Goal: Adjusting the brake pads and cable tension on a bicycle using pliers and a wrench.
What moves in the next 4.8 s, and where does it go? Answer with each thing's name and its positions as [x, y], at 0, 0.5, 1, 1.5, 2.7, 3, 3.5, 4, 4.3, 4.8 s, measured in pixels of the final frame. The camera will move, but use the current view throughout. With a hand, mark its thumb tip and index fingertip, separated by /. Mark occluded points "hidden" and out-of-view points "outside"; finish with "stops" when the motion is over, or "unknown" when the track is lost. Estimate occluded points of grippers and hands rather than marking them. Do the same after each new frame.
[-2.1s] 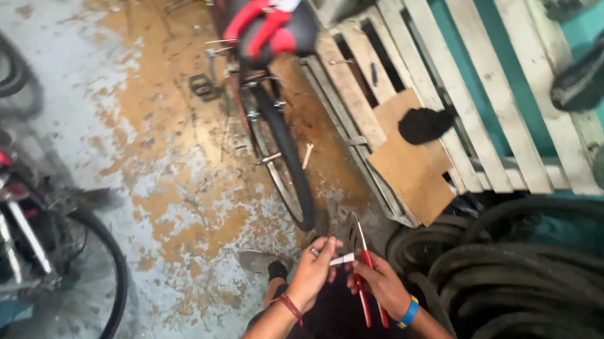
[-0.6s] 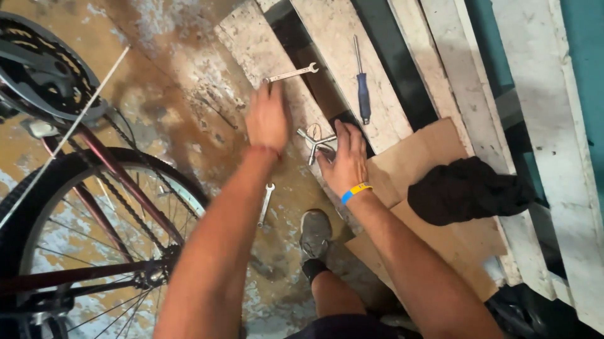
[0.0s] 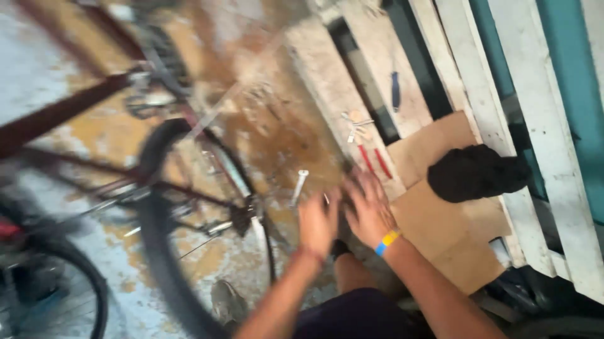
small silver combination wrench: [326, 199] outside [14, 321] [48, 239] [93, 228] [99, 225] [113, 223] [116, 216] [118, 214] [131, 211]
left hand: [338, 187]/[335, 200] outside [48, 311]/[71, 285] [106, 233]/[124, 220] [111, 229]/[127, 215] [107, 230]/[129, 216] [116, 227]/[139, 222] [110, 225]/[130, 219] [105, 224]/[127, 219] [105, 221]/[138, 214]
right hand: [344, 204]/[341, 179] outside outside [113, 274]/[130, 260] [140, 239]/[157, 231] [139, 240]/[159, 229] [155, 213]/[168, 206] [151, 213]/[159, 205] [159, 217]/[169, 210] [174, 213]/[177, 211]

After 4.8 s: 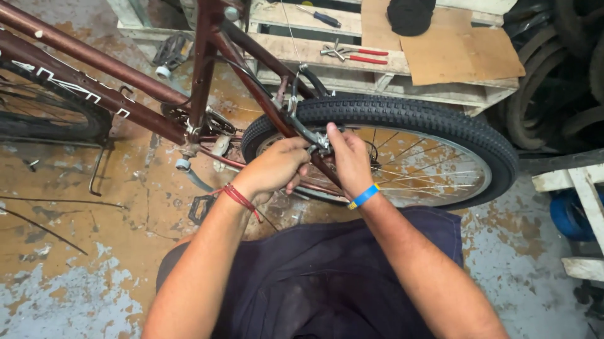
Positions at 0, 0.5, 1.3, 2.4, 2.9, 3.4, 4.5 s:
left hand: [305, 158]/[314, 148] [305, 159]/[317, 149] [303, 164]/[313, 154] [310, 161]/[317, 148] [308, 162]/[316, 153] [313, 161]/[322, 159] [315, 151]/[312, 166]

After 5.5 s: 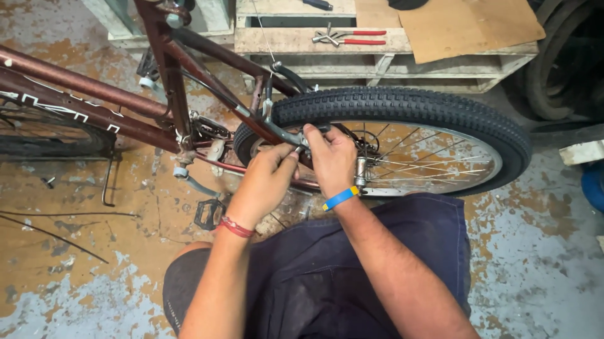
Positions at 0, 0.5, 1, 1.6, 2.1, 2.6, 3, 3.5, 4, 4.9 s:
left hand: [297, 156]/[304, 163] [298, 158]/[302, 145] [297, 157]/[305, 144] [301, 158]/[303, 146] [300, 156]/[299, 143] [297, 169]/[299, 144] [299, 156]/[307, 159] [292, 157]/[301, 147] [295, 157]/[302, 146] [294, 156]/[301, 153]

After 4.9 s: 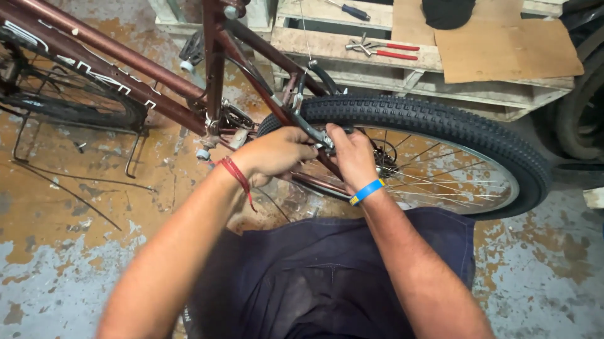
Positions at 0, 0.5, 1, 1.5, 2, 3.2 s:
small silver combination wrench: [314, 147] [316, 147] [312, 144] [313, 146] [314, 145] outside
left hand: [313, 153]/[320, 152] [318, 152]/[324, 155] [310, 150]/[307, 160] [302, 145]/[312, 151] [306, 147]/[308, 156] outside
right hand: [328, 128]/[328, 139] [331, 130]/[328, 140] [330, 129]/[328, 138] [331, 131]/[329, 142] [329, 129]/[326, 139] [288, 287]/[273, 321]

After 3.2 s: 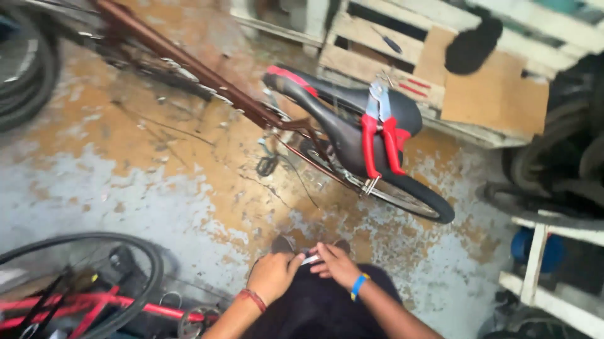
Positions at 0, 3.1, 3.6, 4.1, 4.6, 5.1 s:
small silver combination wrench: [309, 260] hidden hidden [153, 82] [281, 209] [356, 238]
left hand: [303, 256]/[294, 270] outside/[79, 4] outside [153, 79]/[162, 98] [277, 212]/[270, 217] [362, 245]/[358, 249]

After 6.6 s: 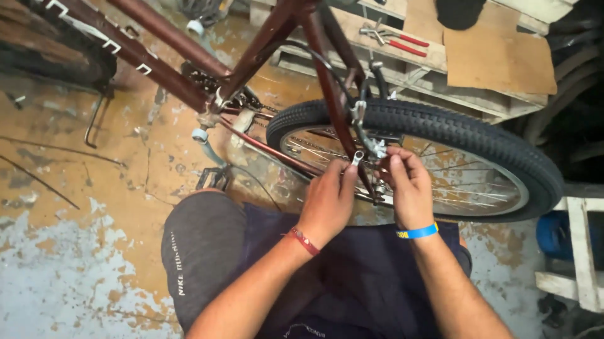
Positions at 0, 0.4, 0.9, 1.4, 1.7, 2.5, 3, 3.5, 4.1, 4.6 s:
left hand: [355, 169]/[353, 175] [363, 162]/[363, 180] [365, 171]/[358, 180] [366, 178]/[365, 171] [366, 176]/[363, 173] [363, 206]/[356, 175] [361, 155]/[343, 167] [354, 163]/[344, 175] [355, 159]/[343, 173] [353, 162]/[342, 179]
right hand: [397, 160]/[389, 153] [394, 154]/[382, 149] [372, 153]/[366, 148] [358, 160]/[360, 156] [359, 160]/[359, 156] [359, 159]/[360, 161] [356, 155]/[355, 147] [374, 140]/[370, 149] [373, 141]/[368, 150] [373, 143]/[368, 155]

